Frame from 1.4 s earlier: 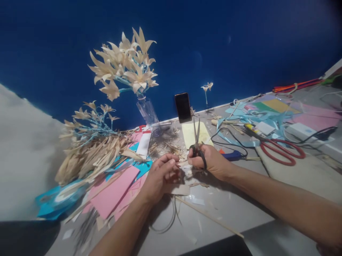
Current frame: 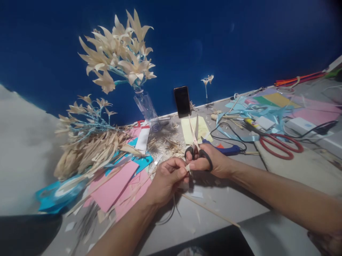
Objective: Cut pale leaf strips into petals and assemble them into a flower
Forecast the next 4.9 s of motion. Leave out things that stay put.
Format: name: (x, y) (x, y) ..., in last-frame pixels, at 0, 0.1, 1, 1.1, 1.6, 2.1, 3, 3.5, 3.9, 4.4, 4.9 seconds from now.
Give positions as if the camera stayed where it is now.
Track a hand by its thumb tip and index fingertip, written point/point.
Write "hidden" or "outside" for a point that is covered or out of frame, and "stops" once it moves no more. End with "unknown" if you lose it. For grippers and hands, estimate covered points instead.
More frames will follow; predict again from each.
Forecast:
black-handled scissors: (196, 144) (198, 142) (194, 145) (197, 142) (186, 165) (186, 169) (193, 147) (186, 152) (179, 165) (178, 167) (179, 168)
small pale leaf petal: (188, 168) (187, 165) (187, 171) (187, 170) (171, 163) (170, 164) (172, 157) (171, 152) stops
left hand: (189, 169)/(184, 174) (186, 167)/(182, 172) (188, 171)/(183, 175) (184, 173)/(180, 175) (169, 165)/(164, 167) (167, 164)/(163, 165) (170, 157)/(166, 161) (174, 157)/(168, 158) (173, 155)/(168, 161) stops
right hand: (188, 169)/(189, 162) (192, 161)/(190, 160) (188, 172)/(187, 163) (192, 164)/(192, 161) (191, 185)/(190, 186) (193, 188)/(195, 189) (184, 167)/(185, 162) (181, 163)/(184, 173) (175, 177)/(182, 187) (173, 185)/(183, 188) (173, 186)/(186, 189)

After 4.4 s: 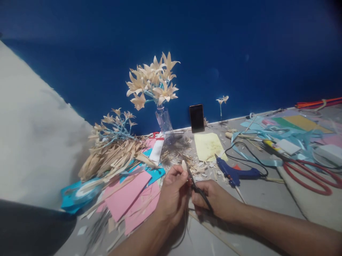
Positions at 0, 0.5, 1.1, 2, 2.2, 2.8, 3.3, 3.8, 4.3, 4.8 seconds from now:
right hand: (187, 202)/(197, 208) (187, 204)/(200, 209) (190, 203)/(203, 210) (191, 197)/(204, 209) (190, 201)/(202, 211) (192, 201)/(205, 211) (192, 200)/(206, 212) (190, 198)/(203, 212) (192, 201)/(202, 210) (193, 203)/(206, 212)

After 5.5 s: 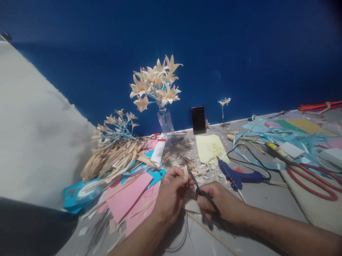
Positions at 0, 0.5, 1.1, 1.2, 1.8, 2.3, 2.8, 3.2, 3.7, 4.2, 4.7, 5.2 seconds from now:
black-handled scissors: (198, 188) (198, 189) (197, 188) (197, 188) (216, 165) (212, 164) (212, 166) (221, 160) (211, 166) (215, 168) (202, 181) (202, 189)
small pale leaf petal: (186, 172) (185, 172) (186, 172) (187, 172) (202, 187) (205, 190) (204, 195) (202, 180) (193, 179) (201, 186) (190, 179) (187, 179)
left hand: (190, 177)/(183, 180) (189, 177)/(182, 180) (190, 177)/(183, 181) (191, 177)/(184, 181) (204, 186)/(198, 188) (207, 192)/(201, 196) (207, 197)/(201, 198) (201, 180)/(197, 181) (194, 180)/(190, 182) (201, 185)/(198, 189) (188, 179)/(184, 180) (186, 178)/(182, 180)
right hand: (194, 205)/(208, 214) (196, 204)/(209, 216) (195, 205)/(206, 214) (194, 204)/(207, 215) (202, 185)/(204, 176) (208, 186)/(207, 184) (207, 193)/(207, 188) (206, 173)/(209, 170) (198, 184)/(204, 179) (201, 188)/(205, 179) (205, 203)/(209, 205) (204, 213)/(217, 215)

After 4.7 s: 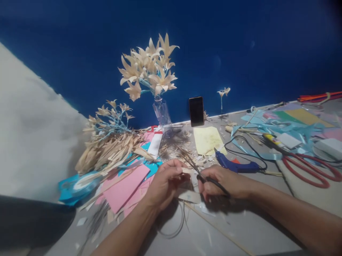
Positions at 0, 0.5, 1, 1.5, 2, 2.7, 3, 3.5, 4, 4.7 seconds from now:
black-handled scissors: (198, 172) (198, 180) (204, 160) (212, 154) (210, 153) (193, 176) (193, 177) (194, 178) (203, 163) (211, 157)
small pale leaf petal: (186, 171) (183, 171) (185, 166) (190, 172) (192, 169) (184, 162) (185, 164) (185, 163) (187, 167) (199, 174)
left hand: (184, 170)/(180, 171) (182, 169)/(178, 172) (186, 166)/(180, 169) (189, 167)/(188, 174) (195, 172)/(189, 175) (189, 167)/(184, 172) (188, 167)/(183, 170) (189, 168)/(184, 172) (191, 170)/(186, 174) (202, 176)/(196, 180)
right hand: (200, 194)/(204, 195) (200, 202)/(212, 204) (194, 179)/(198, 177) (199, 172)/(202, 168) (199, 165)/(202, 172) (188, 195)/(201, 206) (188, 194)/(200, 203) (194, 189)/(201, 203) (192, 179)/(198, 180) (198, 173)/(200, 169)

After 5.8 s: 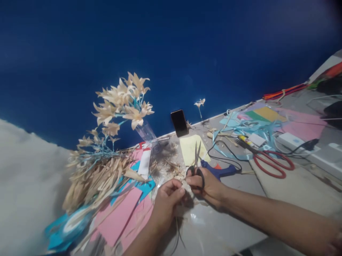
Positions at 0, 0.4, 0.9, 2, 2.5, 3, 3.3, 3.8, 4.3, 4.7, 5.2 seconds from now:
black-handled scissors: (196, 166) (199, 158) (201, 157) (205, 145) (209, 145) (206, 146) (204, 148) (207, 146) (193, 168) (194, 181) (200, 156)
small pale leaf petal: (185, 186) (186, 174) (191, 171) (168, 143) hidden hidden hidden hidden hidden hidden hidden
long pale leaf strip: (180, 212) (180, 212) (180, 212) (180, 212) (180, 212) (180, 212) (180, 212) (180, 213) (177, 192) (187, 199) (175, 203)
left hand: (186, 188)/(181, 192) (188, 174)/(185, 180) (192, 172)/(189, 180) (170, 144)/(171, 145) (159, 155)/(161, 157) (147, 213)/(151, 209) (154, 222)/(155, 221) (168, 208)/(173, 204) (171, 201)/(171, 211) (185, 203)/(184, 218) (179, 202)/(184, 220)
right hand: (185, 180)/(189, 177) (188, 173)/(190, 169) (190, 172)/(193, 170) (196, 153)/(198, 154) (197, 154)/(200, 154) (196, 158)/(199, 158) (195, 158)/(197, 159) (197, 156)/(199, 157) (191, 194)/(187, 179) (191, 194)/(187, 191) (193, 169)/(195, 164)

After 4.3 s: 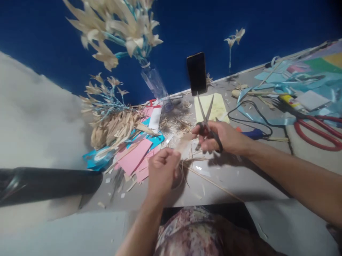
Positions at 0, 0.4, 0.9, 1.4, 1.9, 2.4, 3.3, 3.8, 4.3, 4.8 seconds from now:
black-handled scissors: (205, 124) (204, 139) (216, 113) (194, 147) (195, 150) (199, 143) (197, 129) (190, 143) (192, 144) (192, 145)
long pale leaf strip: (183, 144) (193, 153) (181, 154) (172, 150) (171, 156) (167, 157) (181, 154) stops
short rectangular pale leaf piece: hidden hidden hidden (176, 137) (180, 139) (180, 139) (178, 129) (174, 129) (176, 129) (174, 133)
left hand: (176, 153)/(175, 161) (190, 157)/(187, 169) (184, 155)/(188, 170) (177, 152)/(180, 152) (176, 153)/(180, 152) (169, 159)/(171, 166) (180, 132)/(174, 133) (180, 131)/(174, 139) (181, 132)/(176, 139) (179, 134)/(174, 139)
right hand: (198, 149)/(195, 135) (198, 150)/(194, 147) (205, 127)/(207, 123) (197, 167)/(204, 159) (196, 166)/(206, 164) (192, 156)/(208, 155) (190, 145)/(196, 146) (187, 159)/(199, 161) (188, 158)/(202, 161) (188, 157)/(203, 160)

